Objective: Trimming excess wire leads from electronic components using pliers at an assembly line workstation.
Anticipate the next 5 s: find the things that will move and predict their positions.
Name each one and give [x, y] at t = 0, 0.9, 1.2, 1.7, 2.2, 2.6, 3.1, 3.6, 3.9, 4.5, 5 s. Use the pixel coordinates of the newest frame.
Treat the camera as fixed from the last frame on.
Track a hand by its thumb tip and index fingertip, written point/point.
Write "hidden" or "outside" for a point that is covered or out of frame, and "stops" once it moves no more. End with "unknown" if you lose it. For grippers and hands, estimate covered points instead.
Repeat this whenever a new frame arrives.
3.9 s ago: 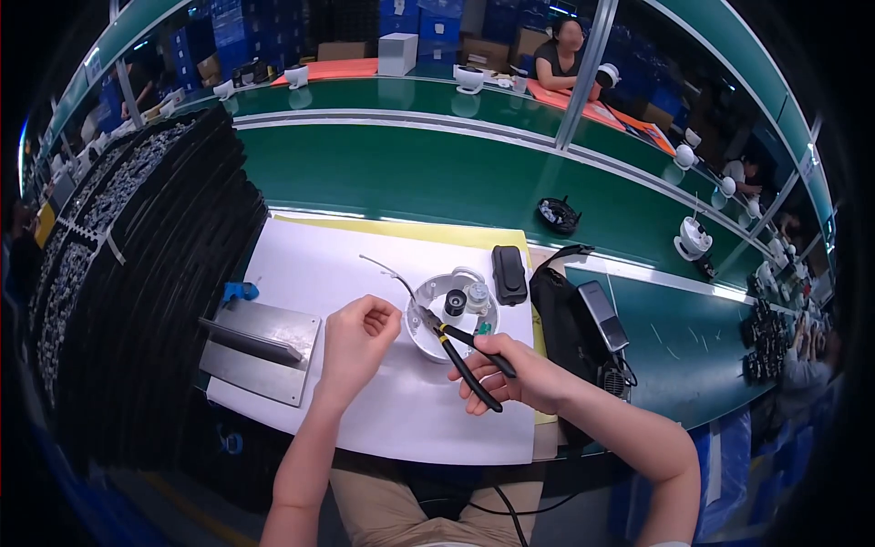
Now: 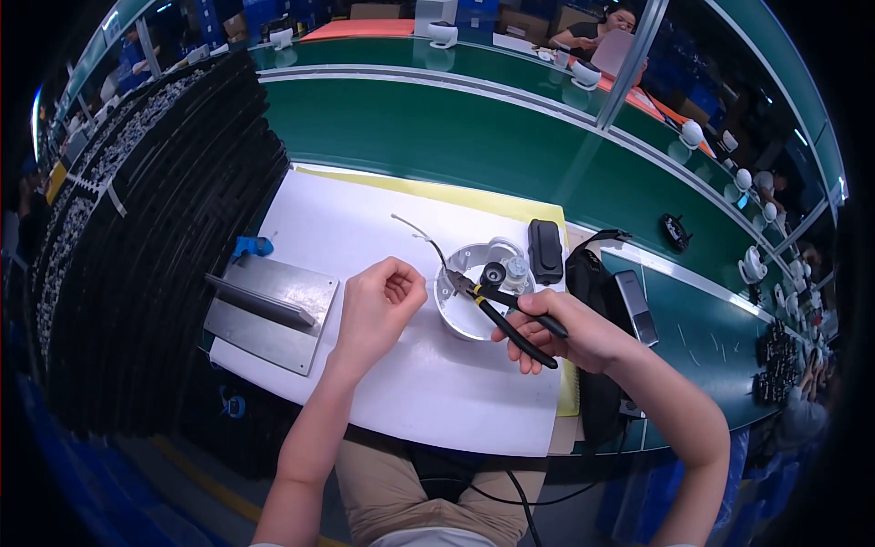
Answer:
black-handled cutting pliers: [492, 304] [490, 304] [486, 305] [491, 398] [471, 388] [473, 387] [469, 391] [473, 390] [479, 379] [501, 298] [487, 296]
white round camera housing with wires: [483, 289] [483, 289] [483, 289] [483, 289] [483, 289] [482, 288] [581, 155] [611, 176] [696, 200] stops
right hand: [521, 297]/[500, 339] [521, 304]/[501, 338] [522, 316]/[502, 342] [518, 455]/[528, 392] [496, 430]/[507, 369] [493, 430]/[505, 369] [490, 431]/[505, 373] [488, 433]/[502, 369] [493, 421]/[513, 365] [502, 347]/[527, 314] [486, 349]/[525, 301]

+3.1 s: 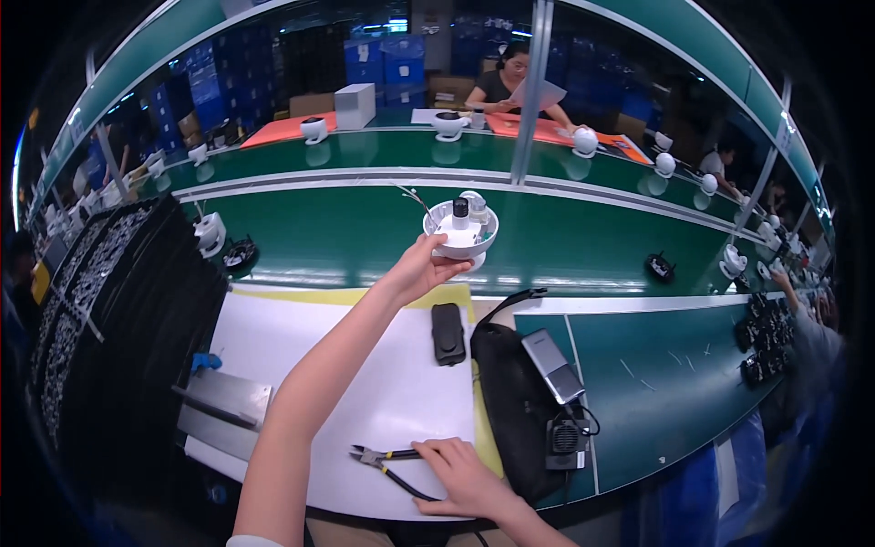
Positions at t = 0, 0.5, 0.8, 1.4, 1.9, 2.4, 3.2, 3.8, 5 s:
black-handled cutting pliers: [390, 465] [390, 464] [397, 454] [402, 382] [388, 382] [385, 384] [386, 384] [386, 377] [372, 364]
white round camera housing with wires: [461, 230] [508, 236] [649, 264] stops
left hand: [443, 238]/[452, 241] [494, 245]/[483, 251] [422, 276]/[426, 269] [385, 372]/[426, 366] [386, 366]/[412, 383] [383, 364]/[403, 387] [389, 366]/[402, 390] [381, 367]/[405, 379] [362, 354]/[370, 371]
right hand: [418, 498]/[421, 446] [413, 500]/[416, 443] [420, 489]/[427, 438] [406, 425]/[427, 393] [395, 428]/[422, 382] [395, 429]/[419, 387] [390, 430]/[413, 396] [379, 409]/[389, 396] [398, 366]/[358, 389]

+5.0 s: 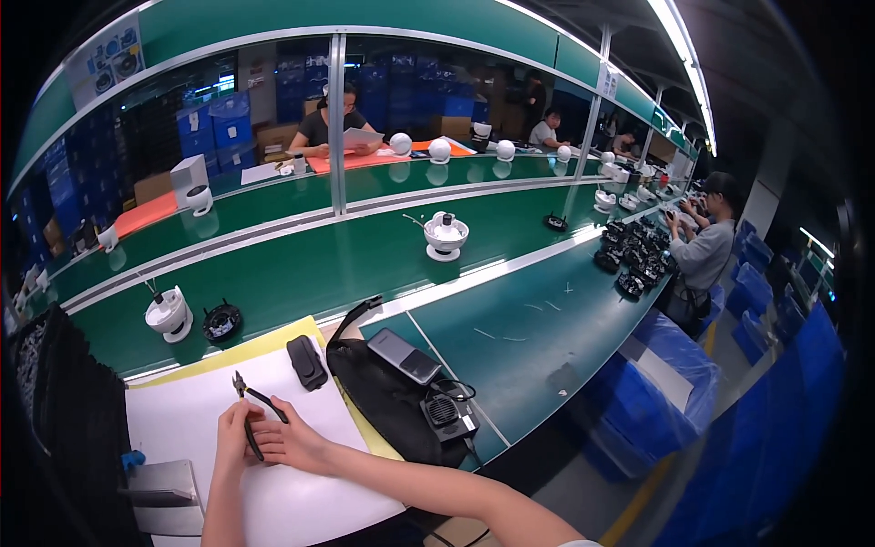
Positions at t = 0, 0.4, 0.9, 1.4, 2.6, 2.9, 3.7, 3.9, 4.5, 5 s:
black-handled cutting pliers: [254, 406] [254, 406] [260, 408] [257, 403] [261, 465] [271, 473] [276, 418] [272, 415] stops
white round camera housing with wires: [168, 313] [168, 313] [168, 313] [168, 313] [253, 440] stops
left hand: [245, 401]/[258, 415] [238, 401]/[256, 411] [237, 398]/[264, 411] [239, 391]/[251, 398] [250, 456]/[242, 449] [224, 435]/[217, 423] [231, 408]/[227, 409] stops
right hand: [272, 399]/[252, 432] [274, 400]/[247, 435] [270, 413]/[258, 425] [278, 405]/[255, 428] [291, 464]/[278, 490] [296, 459]/[289, 500] [297, 382]/[293, 452] [289, 378]/[289, 450] stops

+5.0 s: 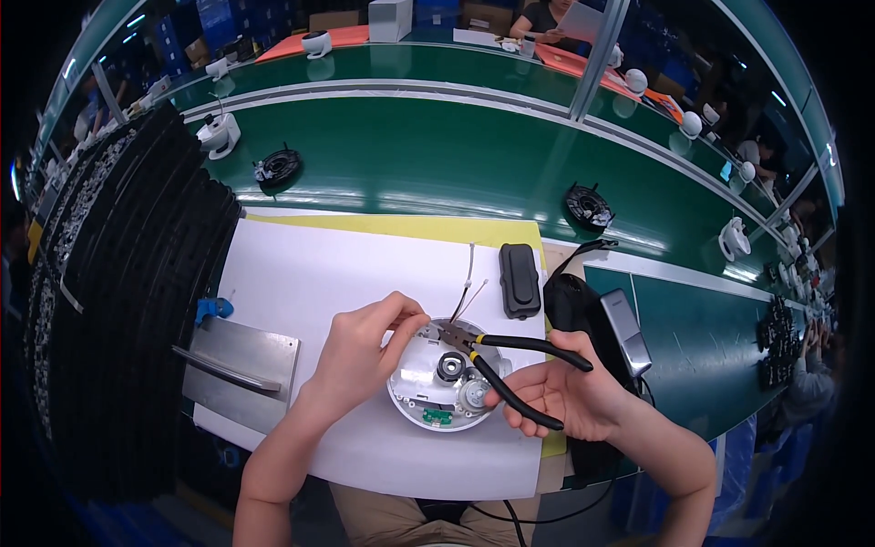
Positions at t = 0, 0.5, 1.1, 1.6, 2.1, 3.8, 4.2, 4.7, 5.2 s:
black-handled cutting pliers: [492, 353] [489, 353] [486, 354] [521, 368] [483, 367] [390, 333] [340, 296] [337, 305] [340, 306]
left hand: [418, 321]/[415, 319] [415, 321]/[412, 318] [392, 306]/[390, 306] [383, 511]/[382, 501] [365, 502]/[357, 505] [324, 296]/[336, 285] [322, 282]/[367, 273] [336, 281]/[355, 297] [334, 280]/[350, 304]
right hand: [557, 320]/[489, 401] [550, 325]/[487, 398] [549, 332]/[487, 397] [553, 435]/[501, 385] [483, 435]/[467, 365] [392, 393]/[420, 344] [332, 350]/[363, 294] [325, 343]/[347, 304] [321, 331]/[335, 322]

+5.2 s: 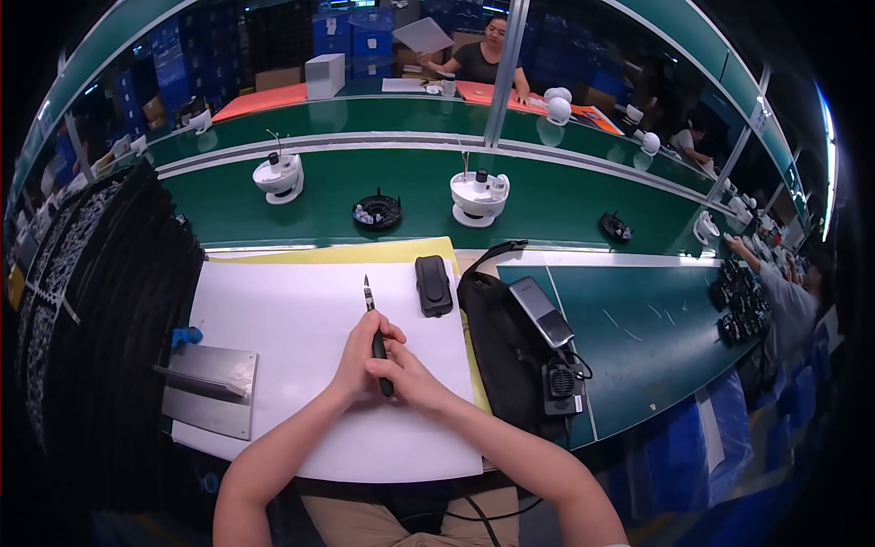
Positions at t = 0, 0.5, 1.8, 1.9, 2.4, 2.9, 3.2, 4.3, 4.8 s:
black-handled cutting pliers: [376, 335] [363, 334] [346, 321] [353, 319] [325, 328] [319, 305] [305, 331] [292, 312] [291, 311]
white round camera housing with wires: [279, 176] [279, 176] [279, 176] [279, 176] [301, 177] [274, 277] [274, 337] stops
left hand: [370, 311]/[384, 332] [359, 309]/[373, 332] [312, 272]/[337, 287] [300, 235]/[318, 248] [300, 181]/[297, 182] [286, 299]/[275, 292] [267, 380]/[256, 359] [242, 317]/[238, 322] unknown
right hand: [367, 360]/[367, 354] [352, 358]/[355, 354] [334, 341]/[336, 343] [341, 336]/[339, 340] [316, 348]/[316, 352] [316, 349]/[305, 328] [330, 352]/[302, 368] [312, 269]/[310, 354] [309, 266]/[310, 350]

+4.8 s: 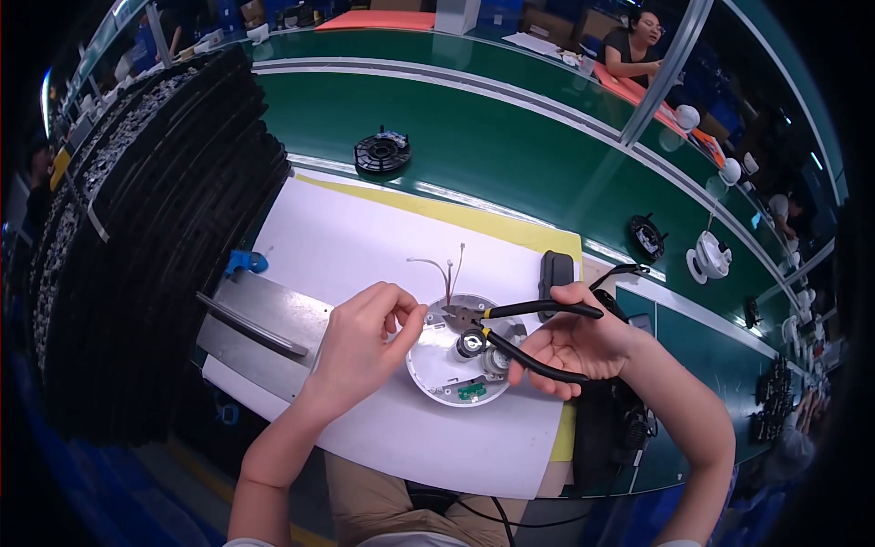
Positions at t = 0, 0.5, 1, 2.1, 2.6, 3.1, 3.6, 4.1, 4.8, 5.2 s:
black-handled cutting pliers: [506, 325] [503, 325] [501, 325] [493, 319] [491, 319] [488, 319] [565, 305] [512, 442] [462, 414] [447, 401]
white round camera housing with wires: [462, 350] [462, 350] [462, 350] [462, 350] [462, 350] [462, 350] [462, 350] [462, 350] [440, 204] [453, 159]
right hand: [557, 280]/[515, 378] [552, 282]/[515, 377] [550, 282]/[513, 378] [543, 277]/[502, 372] [542, 277]/[501, 372] [529, 290]/[502, 369] [646, 304]/[551, 375] [547, 492]/[510, 460] [459, 466]/[450, 410] [445, 452]/[441, 401]

